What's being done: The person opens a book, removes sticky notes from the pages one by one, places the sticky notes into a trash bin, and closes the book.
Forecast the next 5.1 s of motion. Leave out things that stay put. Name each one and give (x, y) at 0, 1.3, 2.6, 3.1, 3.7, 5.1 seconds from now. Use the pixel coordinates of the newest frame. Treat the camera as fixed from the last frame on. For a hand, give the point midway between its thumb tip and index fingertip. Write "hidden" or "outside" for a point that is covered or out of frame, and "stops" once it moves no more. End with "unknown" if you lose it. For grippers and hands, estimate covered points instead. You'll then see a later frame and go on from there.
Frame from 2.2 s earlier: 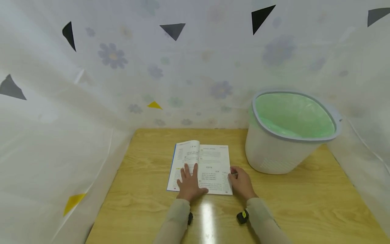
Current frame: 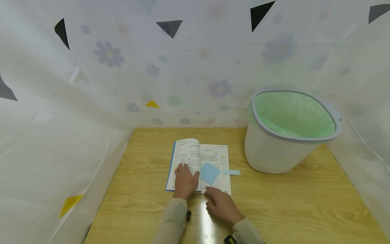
left hand: (193, 168) (195, 178) stops
right hand: (208, 198) (206, 203) (207, 204) (206, 198) (209, 173) (208, 168)

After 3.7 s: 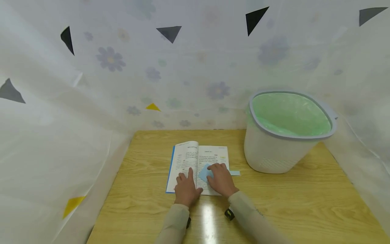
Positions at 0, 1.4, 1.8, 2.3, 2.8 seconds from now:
blue square sticky note: (207, 174) (206, 171) (208, 174) (213, 171) (216, 158)
right hand: (209, 173) (208, 168) (211, 167) (215, 164) (218, 154)

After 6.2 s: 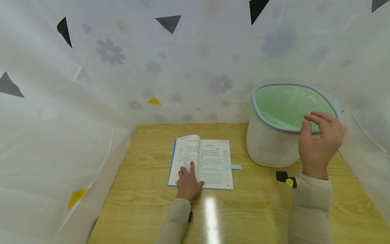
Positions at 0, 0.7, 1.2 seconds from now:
right hand: (309, 117) (267, 134) (227, 158)

